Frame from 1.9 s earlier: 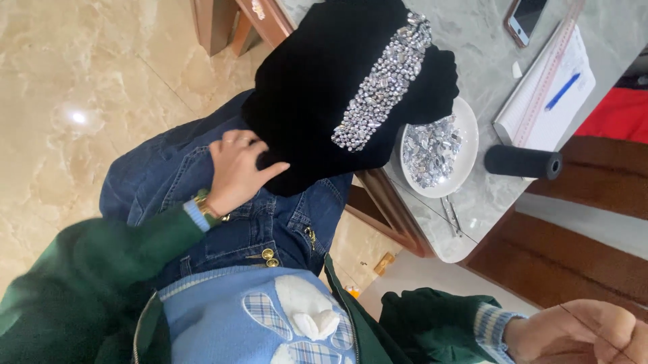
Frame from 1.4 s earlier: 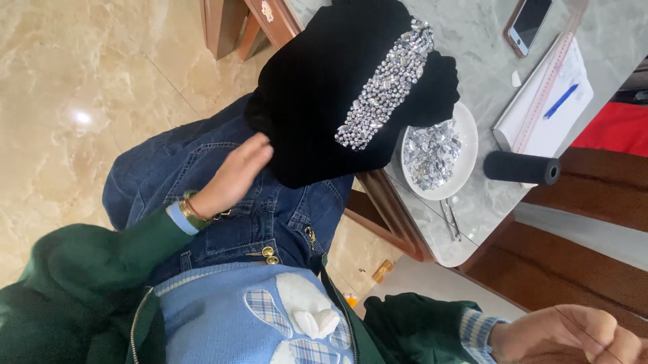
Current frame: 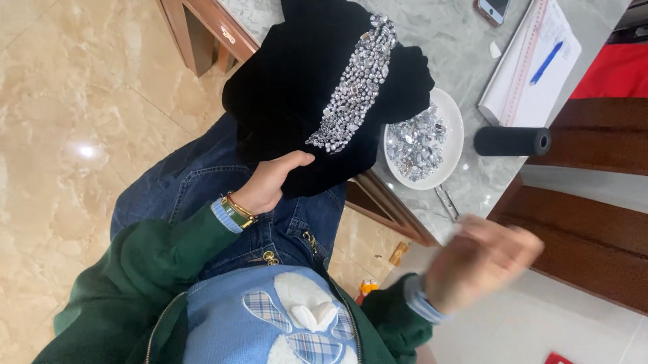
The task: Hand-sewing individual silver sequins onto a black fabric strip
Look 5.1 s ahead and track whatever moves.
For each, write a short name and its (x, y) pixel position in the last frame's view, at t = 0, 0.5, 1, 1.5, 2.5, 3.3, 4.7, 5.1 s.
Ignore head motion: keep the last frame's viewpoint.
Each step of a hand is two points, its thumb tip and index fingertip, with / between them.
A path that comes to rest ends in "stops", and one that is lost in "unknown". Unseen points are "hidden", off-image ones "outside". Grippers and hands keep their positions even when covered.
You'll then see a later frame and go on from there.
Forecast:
black fabric with silver sequin strip: (326, 93) (324, 97) (324, 97) (325, 97) (327, 97) (324, 95) (354, 78) (337, 78)
sewing needle with black thread: hidden (355, 177) (348, 182) (354, 174) (345, 159) (338, 157) hidden hidden
left hand: (306, 157)/(314, 155) (310, 168)/(309, 162) (321, 162)/(322, 157) (328, 171)/(323, 159) (329, 156)/(320, 154) (334, 160)/(322, 146) (404, 119)/(378, 126) (370, 106)/(354, 117)
right hand: (501, 245)/(512, 232) (367, 165)/(360, 160) (360, 167)/(353, 168) (369, 166)/(354, 166) (357, 161)/(351, 160) (345, 159)/(342, 153) (456, 116)/(462, 121) (382, 124)/(384, 127)

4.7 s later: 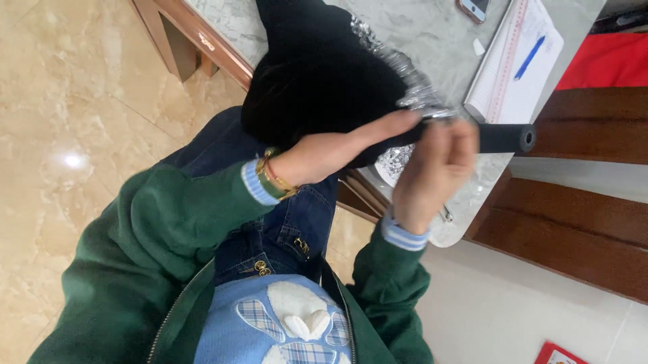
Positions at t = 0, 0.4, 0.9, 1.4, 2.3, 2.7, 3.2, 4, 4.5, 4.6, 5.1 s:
black fabric with silver sequin strip: (334, 83) (317, 83) (316, 84) (314, 84) stops
left hand: (386, 125)/(361, 130) (352, 110)/(338, 120) (349, 135)/(338, 134) (346, 138)/(340, 133) (348, 148)/(334, 137) (347, 146)/(334, 137) (348, 148)/(333, 136) (346, 147)/(330, 137) (349, 148)/(326, 138) (346, 153)/(323, 142) (354, 153)/(324, 140)
right hand: (438, 119)/(445, 123) (367, 126)/(369, 129) (357, 139)/(362, 128) (384, 153)/(384, 138) (373, 131)/(370, 133) (374, 128)/(372, 132) (371, 128)/(366, 131) (368, 129)/(365, 132) stops

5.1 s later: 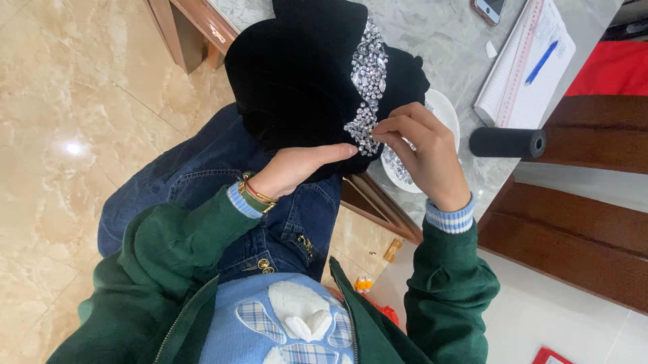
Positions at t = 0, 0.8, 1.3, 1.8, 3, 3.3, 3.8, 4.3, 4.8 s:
sewing needle with black thread: (372, 136) (371, 138) (370, 138) (370, 138) (311, 216) (299, 232) (333, 204) (371, 173) (352, 180)
left hand: (364, 152)/(332, 138) (365, 151)/(335, 139) (361, 154)/(340, 141) (362, 154)/(340, 143) (345, 153)/(350, 145) (353, 154)/(342, 144) (356, 155)/(340, 143) (357, 163)/(341, 149) (367, 159)/(348, 144)
right hand: (375, 132)/(375, 130) (374, 134)/(374, 131) (374, 134)/(375, 131) (372, 134)/(373, 131) (327, 236)/(327, 239) (300, 233)/(299, 230) (383, 182)/(378, 182) (386, 164)/(376, 169) (357, 178)/(366, 171)

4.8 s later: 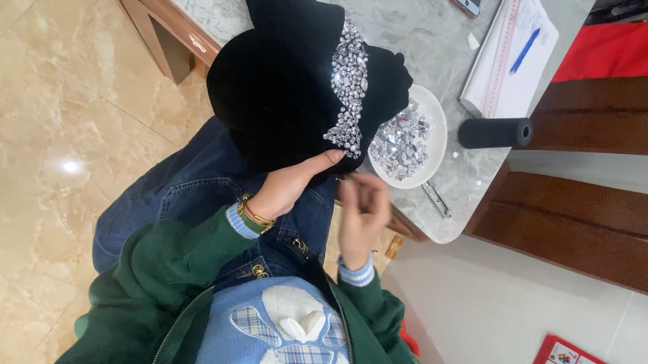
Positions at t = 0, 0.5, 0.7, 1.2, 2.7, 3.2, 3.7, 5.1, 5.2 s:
sewing needle with black thread: (341, 179) (337, 174) (339, 173) (336, 176) hidden (341, 177) (348, 184) (343, 163) (342, 163)
left hand: (354, 157)/(336, 143) (343, 160)/(340, 153) (343, 160)/(339, 153) (341, 163)/(340, 157) (351, 163)/(337, 154) (345, 160)/(334, 151) (344, 159)/(337, 155) (344, 150)/(337, 151) (344, 150)/(338, 151)
right hand: (346, 177)/(355, 170) (335, 174)/(335, 173) (343, 173)/(345, 168) (334, 176)/(336, 177) (351, 191)/(362, 181) (353, 171)/(354, 157) (371, 186)/(371, 180) (343, 170)/(346, 164) (343, 170)/(346, 164)

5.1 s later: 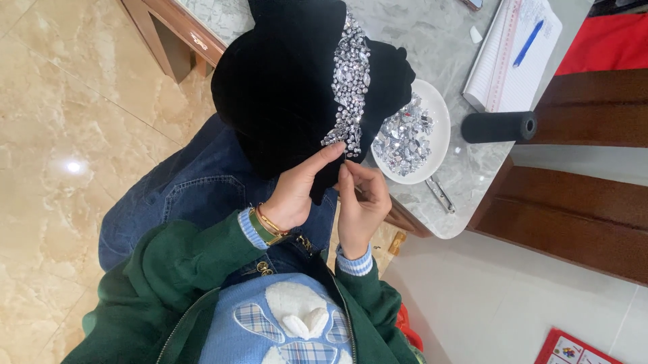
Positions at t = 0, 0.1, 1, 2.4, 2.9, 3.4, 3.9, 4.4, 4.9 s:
sewing needle with black thread: (345, 160) (345, 160) (347, 160) (348, 163) (349, 157) (339, 156) (342, 164) (344, 173) (347, 181)
left hand: (347, 147)/(340, 148) (346, 147)/(340, 148) (346, 149)/(339, 148) (356, 160)/(347, 154) (352, 153)/(337, 136) (352, 152)/(330, 134) (335, 162)/(336, 153) (329, 166)/(334, 158) (344, 171)/(322, 158)
right hand: (346, 167)/(349, 161) (345, 167)/(348, 161) (347, 166)/(350, 162) (350, 166)/(354, 148) (357, 144)/(355, 148) (343, 159)/(343, 152) (587, 265)/(573, 253) (631, 296)/(626, 286) (357, 179)/(357, 175)

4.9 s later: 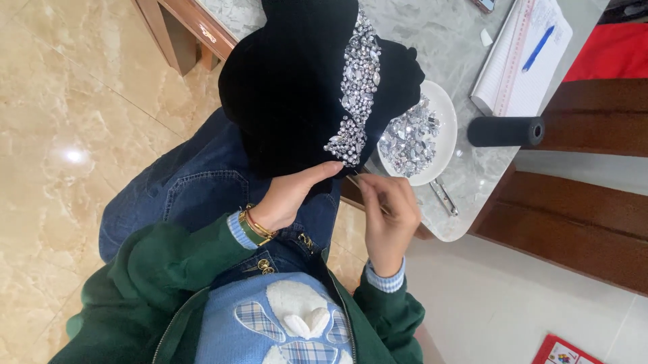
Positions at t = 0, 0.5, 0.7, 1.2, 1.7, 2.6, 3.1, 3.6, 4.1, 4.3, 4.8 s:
sewing needle with black thread: (353, 180) (348, 170) (348, 171) (348, 170) (351, 170) (342, 170) hidden hidden hidden hidden hidden
left hand: (351, 170)/(328, 156) (353, 172)/(326, 158) (351, 175)/(324, 160) (352, 174)/(330, 158) (353, 176)/(336, 161) (345, 169)/(331, 152) (344, 170)/(325, 148) (340, 171)/(333, 156) stops
right hand: (363, 178)/(363, 175) (355, 179)/(354, 174) (354, 178)/(353, 174) (352, 175)/(352, 172) (354, 175)/(354, 173) (339, 160)/(341, 159) (450, 115)/(435, 119) (618, 168)/(624, 163) outside (646, 188)/outside (518, 238)/(514, 242)

